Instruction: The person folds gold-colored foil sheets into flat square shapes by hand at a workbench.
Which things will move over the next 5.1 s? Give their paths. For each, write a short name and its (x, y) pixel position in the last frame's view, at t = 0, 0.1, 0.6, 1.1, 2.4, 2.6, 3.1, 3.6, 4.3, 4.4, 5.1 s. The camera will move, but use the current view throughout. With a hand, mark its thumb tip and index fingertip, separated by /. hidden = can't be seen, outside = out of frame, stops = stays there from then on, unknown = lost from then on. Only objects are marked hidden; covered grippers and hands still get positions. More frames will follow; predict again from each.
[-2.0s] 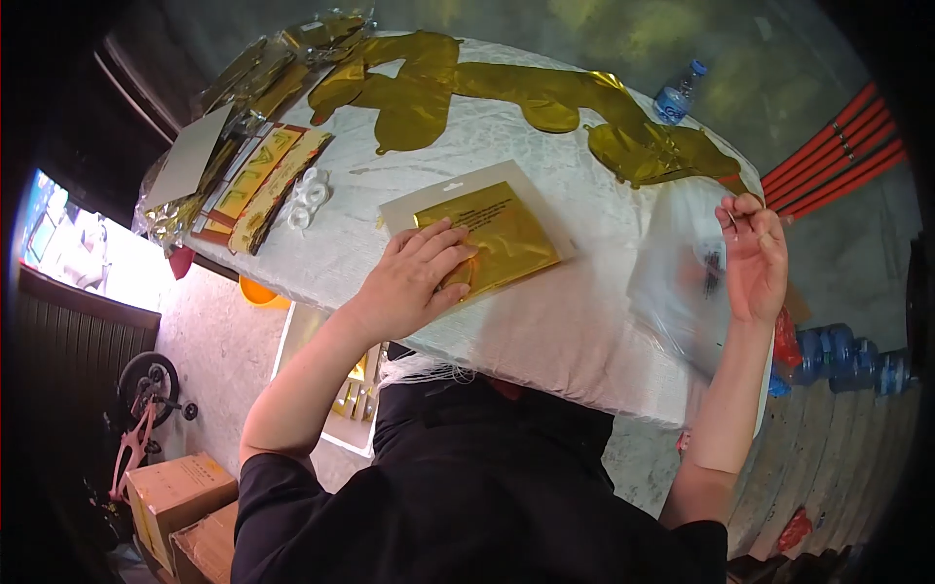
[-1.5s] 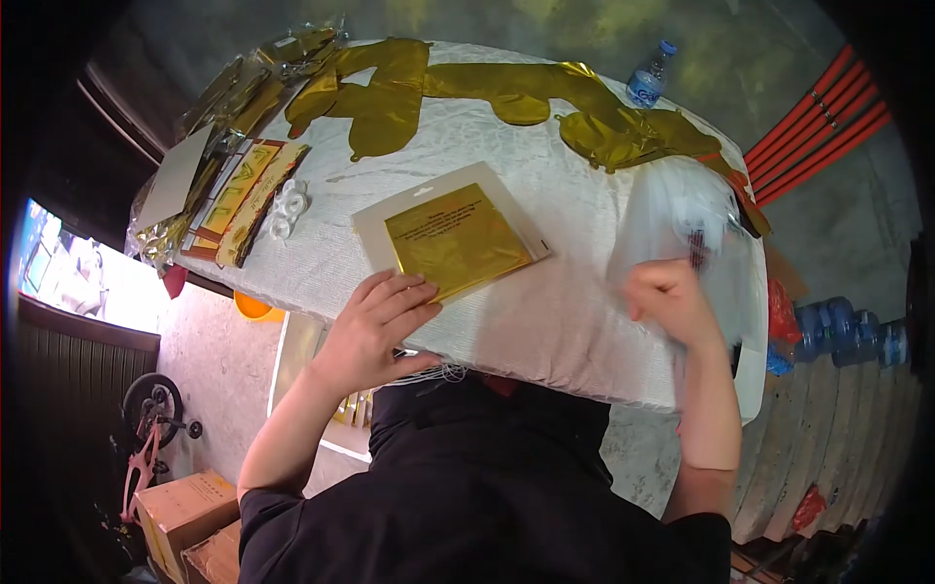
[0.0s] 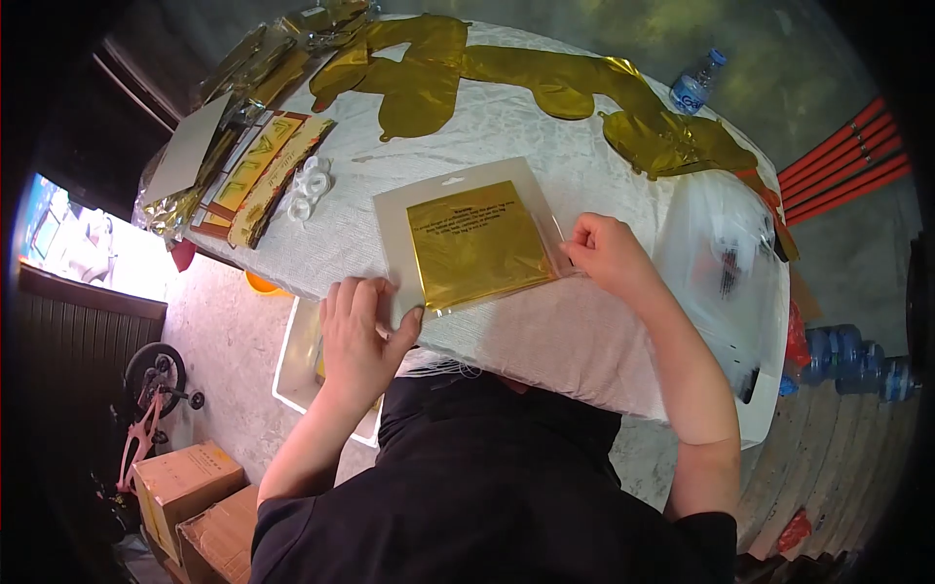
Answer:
clear packet with folded gold foil and backing card: (472, 241) (471, 239) (470, 241) (481, 206) (497, 191) (495, 187) (493, 158) (279, 346) (341, 356) (340, 353) (322, 333)
left hand: (410, 311)/(385, 297) (408, 319)/(382, 304) (400, 327)/(399, 308) (414, 226)/(414, 216) (421, 214)/(428, 182) (424, 209)/(425, 173) (432, 216)/(442, 189) (262, 364)/(272, 358) (314, 362)/(320, 365) (312, 363)/(320, 365) (371, 370)/(378, 372)
right hand: (562, 246)/(580, 251) (565, 246)/(579, 249) (564, 253)/(570, 242) (564, 254)/(571, 243) (580, 223)/(588, 232) (570, 231)/(578, 240) (547, 281)/(541, 272) (550, 254)/(539, 244) (551, 250)/(540, 240) (551, 252)/(540, 242) (532, 250)/(527, 225)

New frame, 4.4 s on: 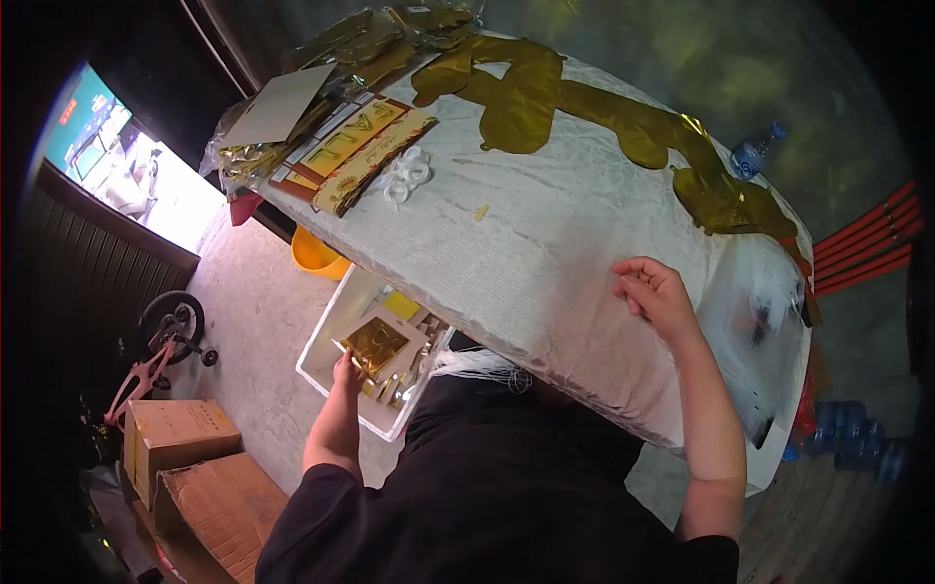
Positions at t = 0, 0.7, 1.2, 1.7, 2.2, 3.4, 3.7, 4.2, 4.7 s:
clear packet with folded gold foil and backing card: (377, 343) (395, 313) hidden hidden hidden hidden hidden hidden hidden
gold foil letter A balloon: (519, 92) (519, 92) (525, 80) (537, 88) (561, 96) (665, 94) (688, 165) (648, 185) (642, 267)
gold foil letter A balloon: hidden hidden hidden hidden hidden (476, 35) (473, 54) stops
left hand: (348, 347)/(354, 351) (438, 358)/(440, 362) (521, 146)/(526, 134) (520, 117)/(513, 122) (566, 159)/(567, 148) (489, 80)/(487, 56) (447, 29)/(448, 50) (545, 219)/(552, 190) (527, 269)/(538, 239)
right hand: (622, 281)/(613, 271) (605, 276)/(605, 253) (570, 246)/(571, 213) (577, 237)/(575, 212) (571, 161)/(573, 155) (814, 209)/(805, 188) (749, 255)/(735, 238) (732, 308)/(716, 286) (698, 332)/(692, 303)

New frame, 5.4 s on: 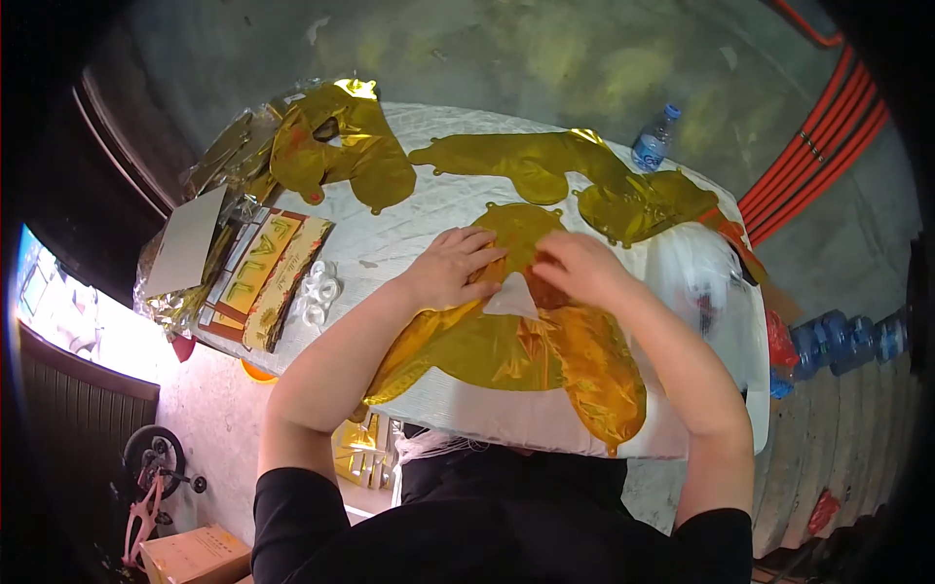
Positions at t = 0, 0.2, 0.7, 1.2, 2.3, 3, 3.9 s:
gold foil letter A balloon: (508, 328) (495, 323) (476, 321) (479, 322) (472, 323) (473, 322) (498, 320)
gold foil letter F balloon: (535, 158) (535, 158) (528, 156) (538, 155) (535, 156) (534, 158) (552, 147)
right hand: (537, 270)/(545, 258) (495, 204)/(506, 196) (474, 179)/(477, 176) (479, 162)/(494, 169) (476, 153)/(483, 156) (463, 181)/(464, 169) (552, 105)/(557, 109)

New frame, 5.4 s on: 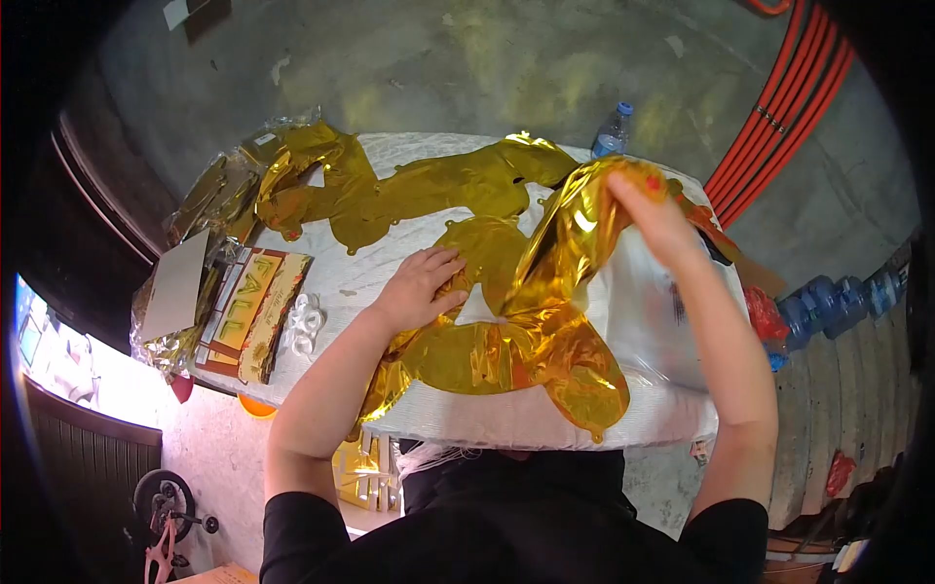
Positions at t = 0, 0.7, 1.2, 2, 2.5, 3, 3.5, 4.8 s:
gold foil letter A balloon: (479, 347) (416, 360) (562, 357) stops
gold foil letter F balloon: (567, 241) (503, 307) (484, 343) (469, 343) (461, 343) (454, 348) hidden (470, 326)
left hand: (461, 297)/(462, 260) (454, 300)/(466, 263) (435, 314)/(444, 278) (409, 331)/(409, 290) unknown
right hand: (610, 179)/(600, 180) (536, 403)/(487, 400) (479, 340)/(468, 290) unknown

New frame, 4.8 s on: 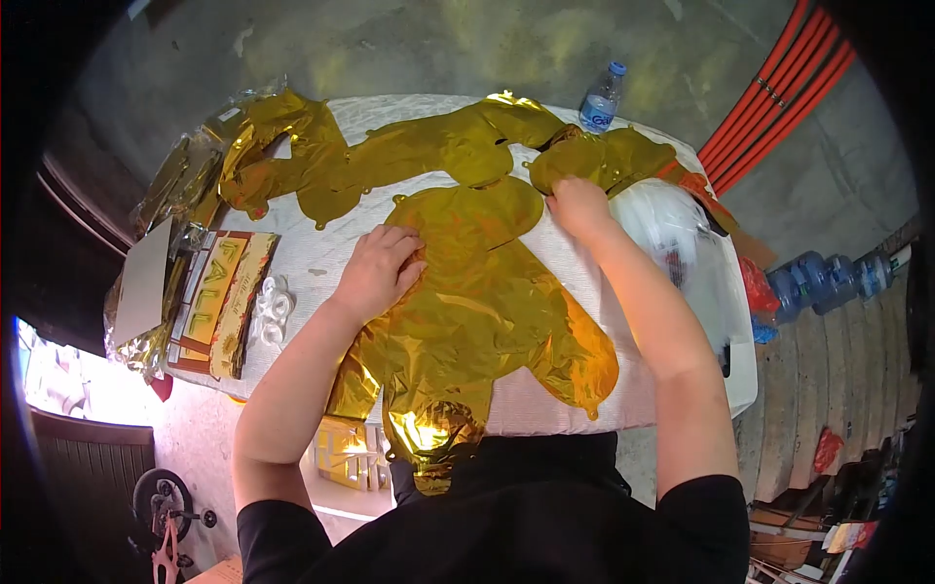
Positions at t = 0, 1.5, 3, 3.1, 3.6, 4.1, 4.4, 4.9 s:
gold foil letter L balloon: (602, 161) (601, 161) (637, 141) (643, 150) (735, 92) (635, 13) (458, 284) (457, 297)
right hand: (551, 201)/(561, 199) (558, 191)/(574, 191) (667, 92)/(671, 94) (701, 85)/(703, 85) (810, 57)/(809, 52) outside (512, 343)/(476, 337) (484, 330)/(483, 279)

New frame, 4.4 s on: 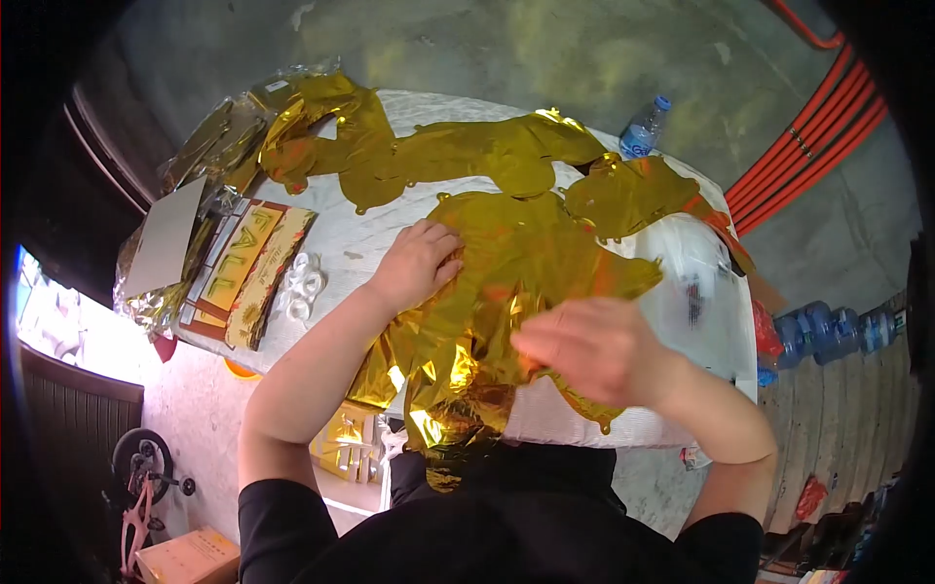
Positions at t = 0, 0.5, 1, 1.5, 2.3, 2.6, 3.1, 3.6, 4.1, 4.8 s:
gold foil letter L balloon: (519, 285) (498, 298) (496, 292) (498, 300) (510, 295) (506, 307) (501, 321) (489, 323) (492, 318) (480, 317)
left hand: (453, 266)/(458, 244) (454, 264)/(459, 242) (456, 265)/(457, 245) (455, 265)/(458, 243) (454, 261)/(457, 243) (451, 261)/(454, 246) (433, 276)/(437, 257) (419, 328)/(429, 307) stops
right hand: (556, 348)/(527, 337) (518, 335)/(522, 286) (484, 349)/(476, 289) (528, 245)/(546, 217) (511, 199)/(512, 174) (495, 265)/(496, 218) (465, 305)/(474, 252) (457, 294)/(471, 245) (456, 292)/(471, 245) (441, 284)/(456, 240)

